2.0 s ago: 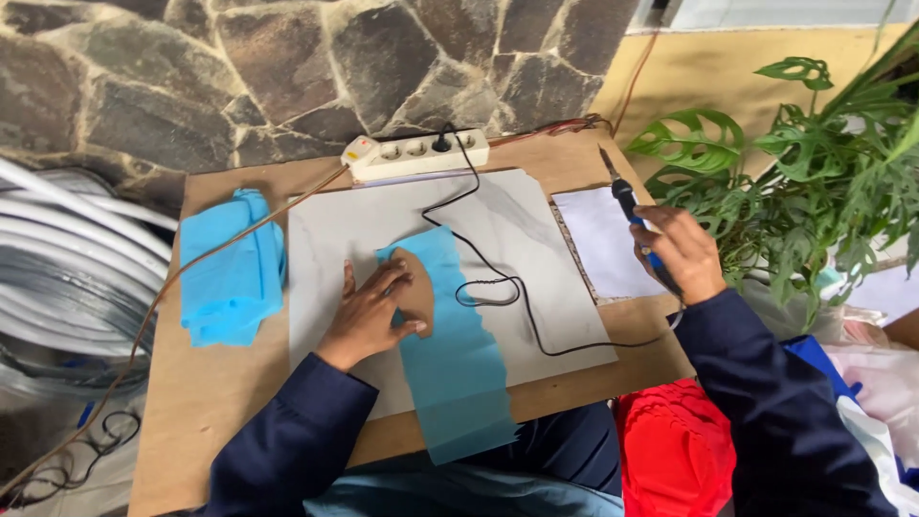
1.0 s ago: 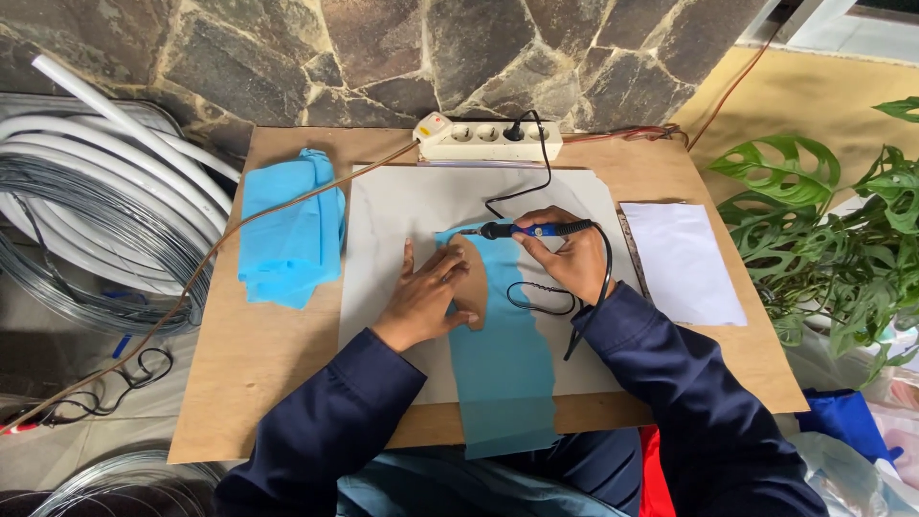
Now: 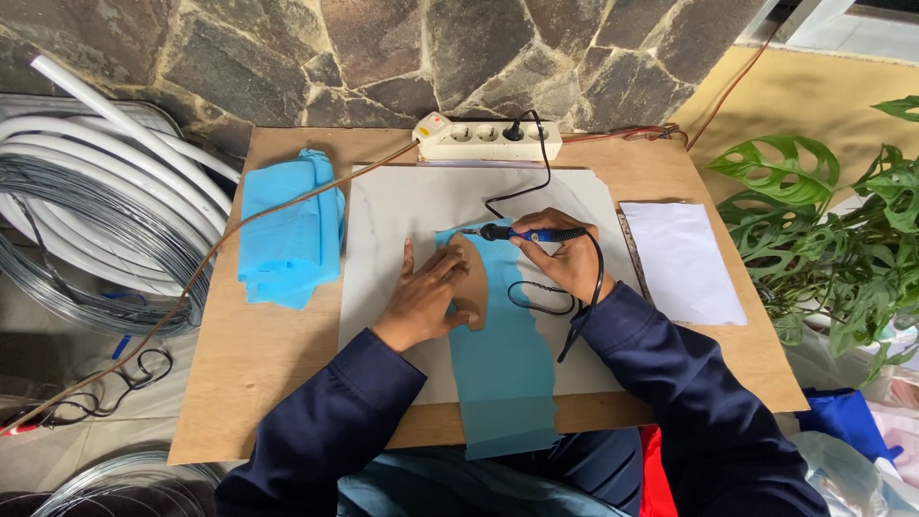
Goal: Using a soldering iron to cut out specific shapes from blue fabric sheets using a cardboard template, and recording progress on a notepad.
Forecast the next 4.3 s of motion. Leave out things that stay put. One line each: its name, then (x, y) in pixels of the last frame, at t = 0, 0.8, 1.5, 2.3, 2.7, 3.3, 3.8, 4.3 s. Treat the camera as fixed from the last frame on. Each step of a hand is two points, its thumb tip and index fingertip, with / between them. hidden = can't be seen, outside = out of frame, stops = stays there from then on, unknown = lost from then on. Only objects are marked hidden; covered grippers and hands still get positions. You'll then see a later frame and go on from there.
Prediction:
blue and black soldering iron: (517, 234) (690, 261) (686, 265) (690, 268) (683, 275) stops
right hand: (511, 235)/(517, 230) (689, 276)/(681, 272) (701, 299)/(677, 282) (717, 326)/(695, 310) (643, 280)/(615, 266) (467, 225)/(467, 222) (466, 227)/(466, 225) (455, 243)/(457, 241)

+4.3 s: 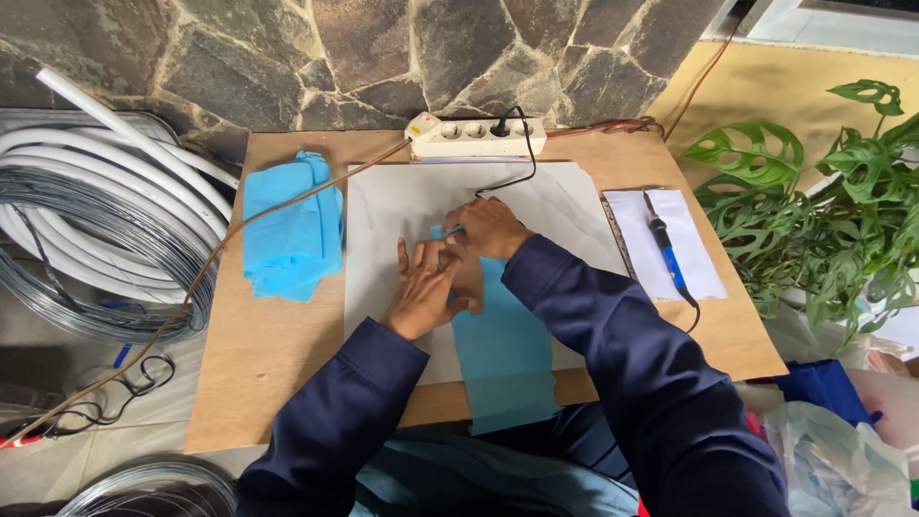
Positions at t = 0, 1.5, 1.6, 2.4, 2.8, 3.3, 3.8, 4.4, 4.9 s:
blue and black soldering iron: (666, 246) (666, 246) (666, 246) (680, 241) (644, 233) (454, 235) (442, 239) (436, 244) (433, 251)
leaf-shaped cardboard template: (468, 276) (464, 271) (463, 271) (462, 265) (462, 262) (451, 263) stops
left hand: (471, 304)/(458, 268) (469, 301)/(455, 273) (454, 280)/(451, 283) (476, 298)/(465, 283) (478, 303)/(471, 284) (470, 293)/(471, 292) (462, 289)/(463, 295) (462, 295)/(470, 288) (463, 297)/(470, 287)
right hand: (452, 232)/(453, 231) (596, 205)/(593, 191) (668, 212)/(665, 202) (671, 258)/(672, 255) (631, 241)/(635, 231) (463, 230)/(467, 221) (447, 235)/(455, 232) (439, 240)/(445, 233) (439, 249)/(439, 242)

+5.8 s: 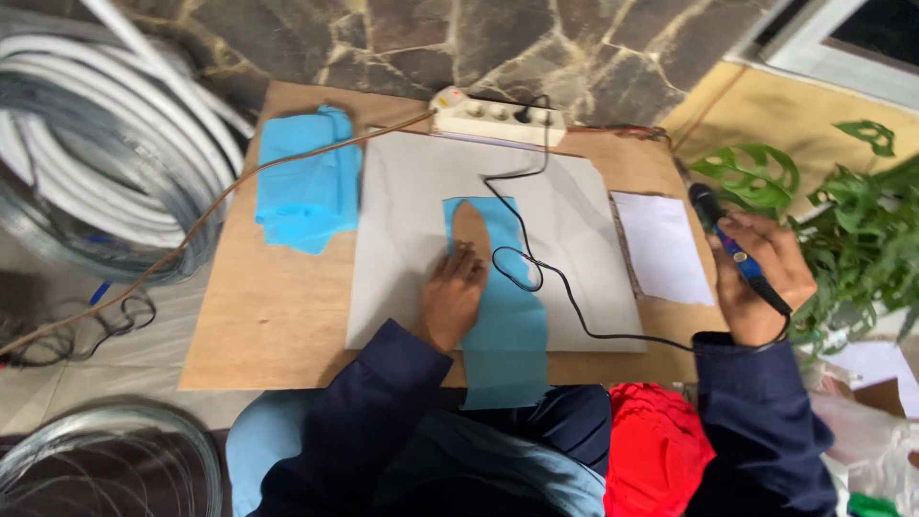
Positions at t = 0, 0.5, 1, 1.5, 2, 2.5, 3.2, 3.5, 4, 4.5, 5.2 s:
blue and black soldering iron: (721, 233) (686, 243) (684, 257) (676, 254) stops
leaf-shaped cardboard template: (472, 241) (475, 237) (475, 238) (473, 238) (473, 240) (469, 252) (472, 248) (467, 249) (434, 212) (492, 218) (526, 259)
long blue fabric strip: (504, 306) (504, 306) (504, 306) (504, 306) (494, 305) (501, 309) (489, 326) stops
leaf-shaped blue fabric piece: hidden hidden hidden hidden hidden hidden hidden hidden (467, 228) (472, 251) (333, 235)
left hand: (471, 276)/(479, 269) (481, 285)/(479, 271) (480, 284)/(478, 268) (478, 275)/(477, 267) (481, 270)/(478, 253) (475, 270)/(475, 251) (414, 200)/(409, 190) (480, 236)/(442, 211) (425, 187)/(417, 194) (482, 187)/(483, 191) (319, 221)/(289, 198)
right hand: (716, 231)/(724, 227) (695, 254)/(680, 249) (699, 279)/(686, 261) (667, 271)/(657, 271) (483, 200)/(475, 185) (480, 210)/(477, 208) (481, 284)/(473, 287) (478, 313)/(476, 316) (493, 341)/(489, 303) (488, 253)/(487, 236) (521, 282)/(520, 294)

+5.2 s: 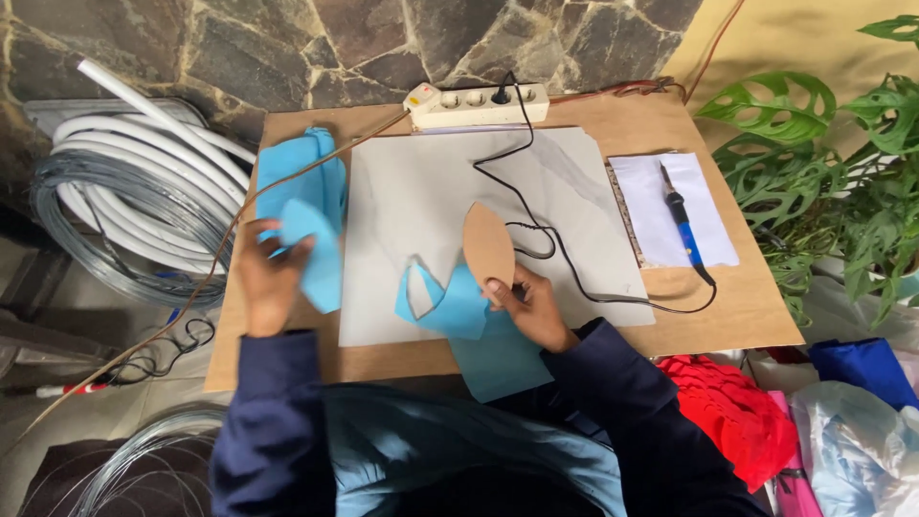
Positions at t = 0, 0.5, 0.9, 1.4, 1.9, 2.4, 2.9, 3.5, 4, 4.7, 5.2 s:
leaf-shaped cardboard template: (488, 253) (497, 247) (510, 242) (561, 246) (511, 271) (456, 283) (441, 281) (445, 277) (465, 216) (427, 270) (432, 277)
long blue fabric strip: (477, 319) (477, 319) (484, 327) (478, 286) (459, 273) (419, 246) stops
leaf-shaped blue fabric piece: (313, 254) (282, 309) stops
left hand: (305, 243)/(276, 226) (405, 313)/(374, 273) (436, 339)/(434, 324) (425, 178)/(427, 178) (405, 177)/(396, 158) (417, 286)/(414, 257) (415, 280)/(409, 254) (434, 288)/(418, 252) (424, 284)/(415, 251) (419, 281)/(409, 247) (408, 278)/(405, 246)
right hand: (485, 276)/(488, 288) (495, 272)/(493, 284) (507, 271)/(500, 279) (561, 267)/(541, 264) (525, 296)/(526, 292) (478, 301)/(474, 269) (460, 290)/(455, 267) (462, 289)/(455, 265) (484, 248)/(486, 231) (431, 278)/(420, 254) (435, 302)/(425, 270)

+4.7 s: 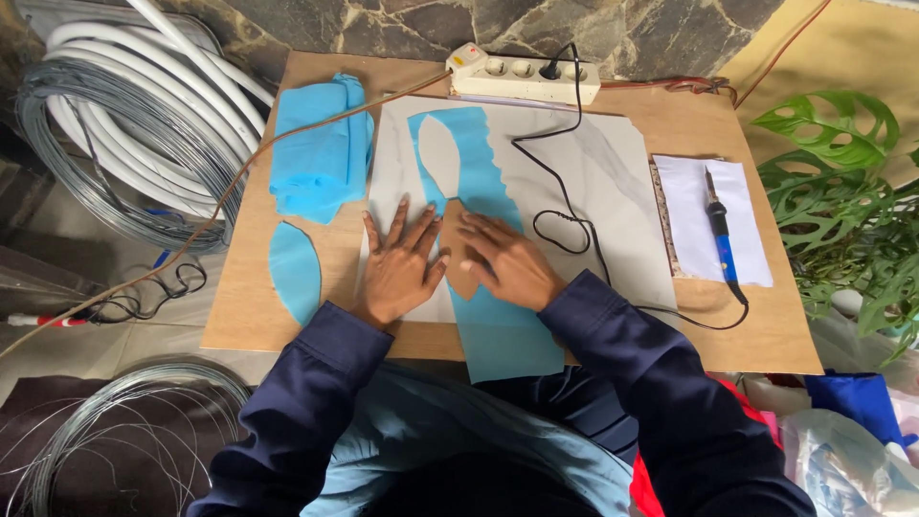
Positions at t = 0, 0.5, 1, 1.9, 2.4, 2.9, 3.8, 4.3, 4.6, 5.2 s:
blue and black soldering iron: (721, 233) (721, 233) (721, 233) (721, 233) (721, 233) (721, 233) (723, 234) (749, 230) (576, 210) (506, 160)
left hand: (446, 258)/(440, 221) (435, 253)/(434, 218) (440, 261)/(434, 219) (449, 250)/(437, 208) (457, 257)/(442, 211) (463, 264)/(465, 230) (456, 268)/(464, 242) (464, 269)/(472, 236) (468, 271)/(472, 226) (467, 273)/(465, 235)
right hand: (463, 257)/(454, 229) (463, 282)/(455, 248) (468, 285)/(456, 248) (465, 270)/(456, 234) (465, 269)/(459, 232) (466, 269)/(459, 227) (741, 247)/(735, 253) (755, 267)/(748, 256) (586, 214)/(586, 201) (503, 149)/(504, 143)

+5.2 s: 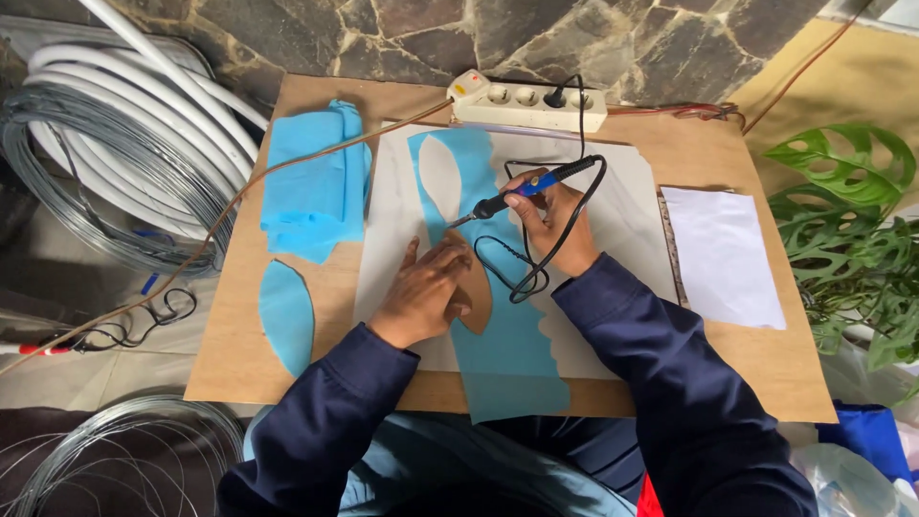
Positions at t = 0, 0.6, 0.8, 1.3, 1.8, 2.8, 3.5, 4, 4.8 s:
blue and black soldering iron: (510, 195) (525, 188) (699, 161) (796, 180) (764, 203) (520, 193) (519, 192) (523, 193) (529, 230)
right hand: (508, 191)/(510, 184) (526, 186)/(530, 179) (698, 159)/(700, 155) (801, 185)/(785, 180) (737, 213)/(734, 203) (523, 191)/(524, 185) (519, 185)/(521, 181) (524, 186)/(528, 181) (515, 236)/(522, 225)

